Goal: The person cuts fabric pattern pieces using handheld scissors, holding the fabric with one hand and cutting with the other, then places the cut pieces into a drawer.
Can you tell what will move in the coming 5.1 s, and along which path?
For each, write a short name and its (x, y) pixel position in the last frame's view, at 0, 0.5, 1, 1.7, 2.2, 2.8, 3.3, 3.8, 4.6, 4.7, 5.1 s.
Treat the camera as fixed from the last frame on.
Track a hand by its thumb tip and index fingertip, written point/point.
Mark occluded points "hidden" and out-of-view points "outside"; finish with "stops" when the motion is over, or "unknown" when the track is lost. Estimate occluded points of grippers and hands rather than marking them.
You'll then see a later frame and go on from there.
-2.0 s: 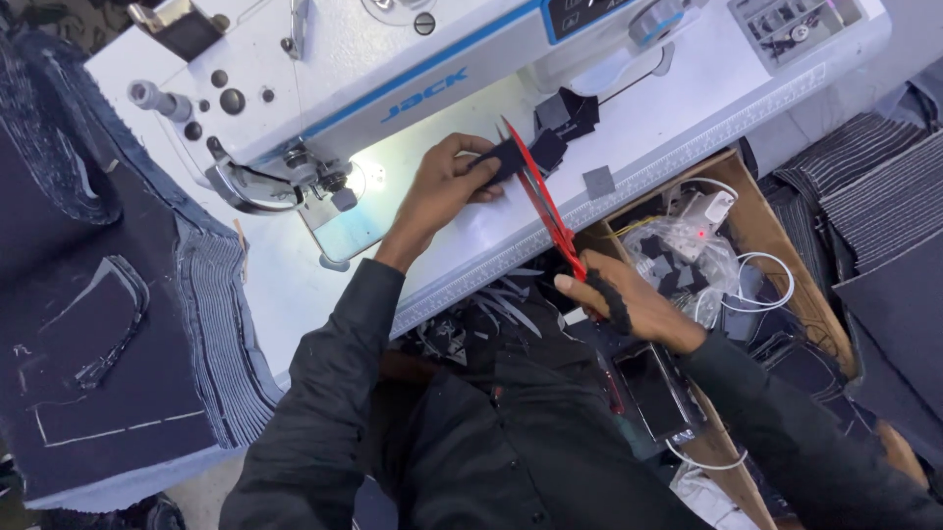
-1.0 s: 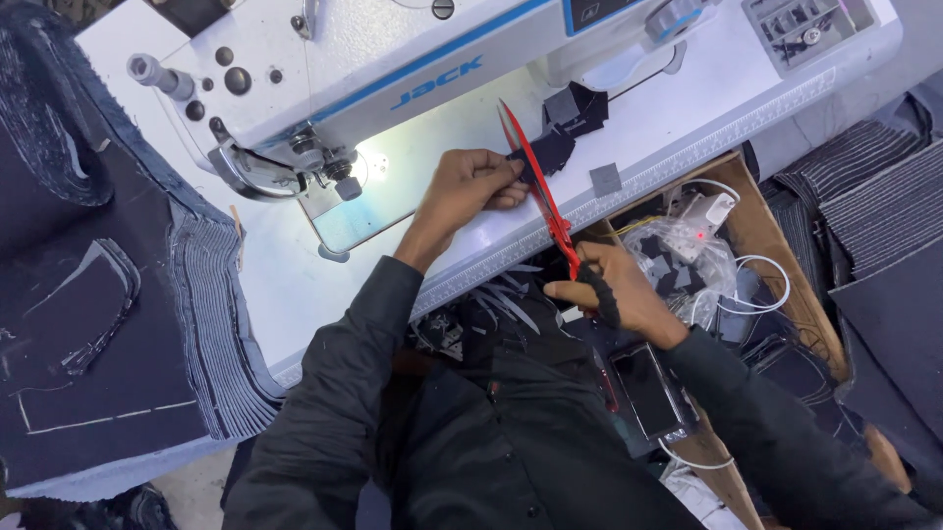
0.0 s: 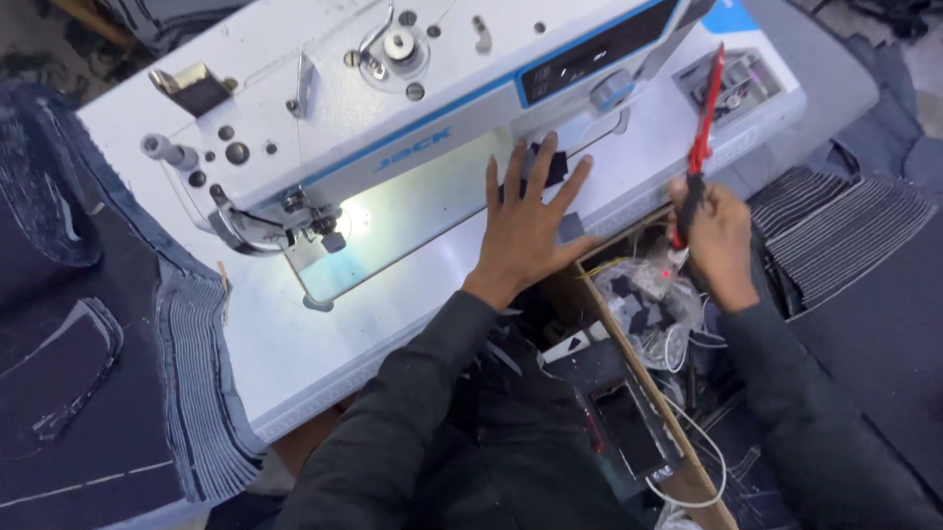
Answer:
bunch of small denim squares: (542, 166) (547, 160) (543, 179) (626, 257) (677, 305) hidden hidden hidden hidden hidden hidden
curved dark denim pocket piece: (71, 361) (71, 361) (71, 361) (71, 361) (71, 361) (71, 361) (94, 383) (105, 373) (290, 380) (371, 363) (430, 396)
left hand: (594, 244)/(579, 165) (589, 201)/(575, 147) (555, 174)/(533, 172) (646, 378)/(633, 351) (689, 419)/(711, 405) (340, 473)/(338, 453) (88, 419)/(54, 405) (82, 411)/(76, 398) (244, 403)/(244, 398) (339, 410)/(329, 389) (376, 395)/(394, 370)
right hand: (676, 186)/(682, 214) (620, 203)/(642, 180) (550, 322)/(548, 318) (631, 355)/(608, 340) (659, 302)/(677, 289) (542, 305)/(552, 290) (371, 322)/(376, 321) (375, 326)/(380, 326) (370, 382)/(369, 345) (368, 399)/(364, 360) (417, 380)/(407, 385)

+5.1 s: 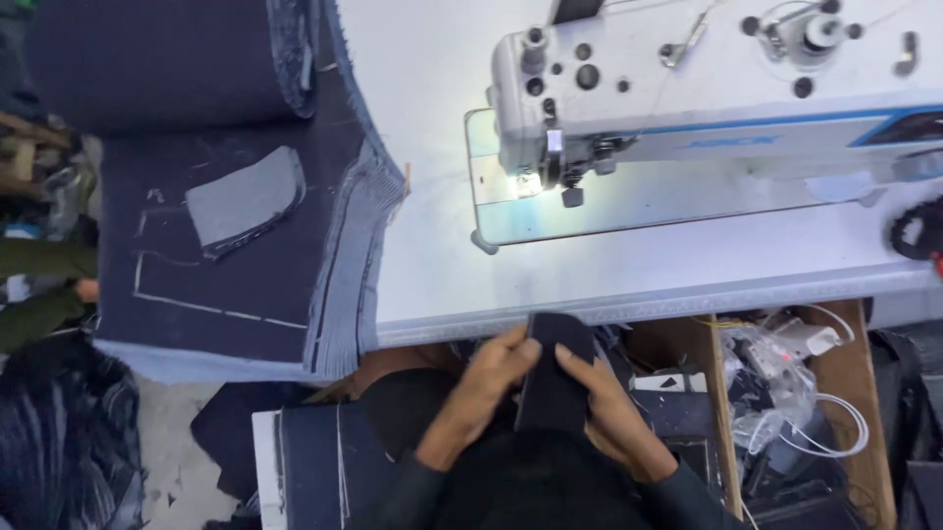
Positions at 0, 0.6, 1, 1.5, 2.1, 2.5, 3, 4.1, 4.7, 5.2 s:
red scissors with black wrapped handles: (924, 234) (924, 234) (924, 234) (924, 234) (935, 194) (782, 321) (615, 403) (602, 388) (604, 386) (603, 373)
curved dark denim pocket piece: (557, 368) (537, 364) (541, 365) (579, 313) (572, 306) (587, 283) (595, 278) (599, 308) (597, 307) (607, 314)
left hand: (536, 347)/(548, 330) (548, 346)/(562, 328) (530, 330)/(533, 321) (565, 341)/(552, 318) (574, 352)/(580, 332) (596, 329)/(594, 305) (601, 324)/(594, 285) (611, 331)/(600, 289) (582, 295)/(591, 284) (617, 312)/(611, 274)
right hand: (564, 349)/(538, 348) (549, 362)/(546, 334) (557, 353)/(562, 344) (595, 314)/(603, 296) (932, 222)/outside (769, 351)/(759, 359) (628, 454)/(626, 446) (599, 440)/(627, 442) (601, 432)/(631, 447) (596, 425)/(616, 427)

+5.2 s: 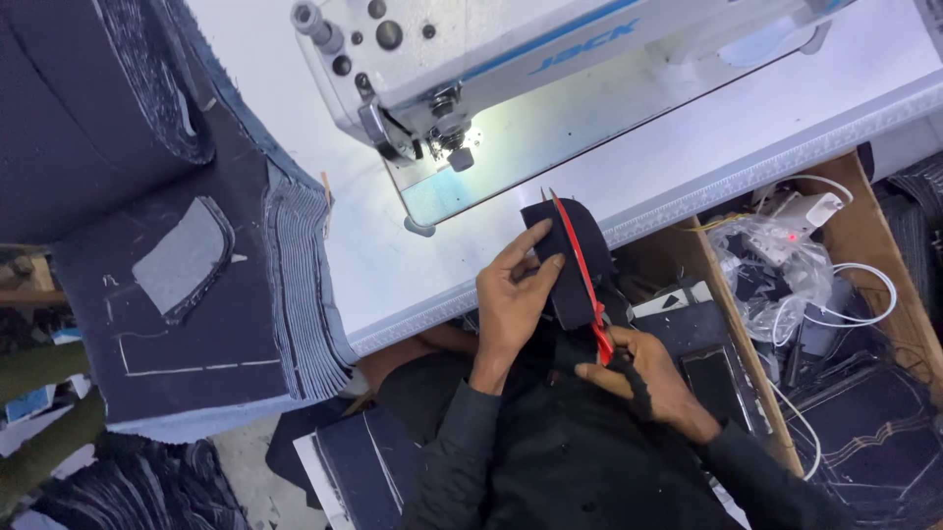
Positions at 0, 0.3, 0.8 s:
red scissors with black wrapped handles: (597, 312) (588, 294) (584, 287)
curved dark denim pocket piece: (569, 259) (559, 239) (558, 231)
left hand: (561, 261)/(546, 223) (549, 241)/(533, 198) (531, 218)/(504, 202)
right hand: (579, 374)/(602, 369) (586, 338)/(604, 350) (581, 325)/(591, 340)

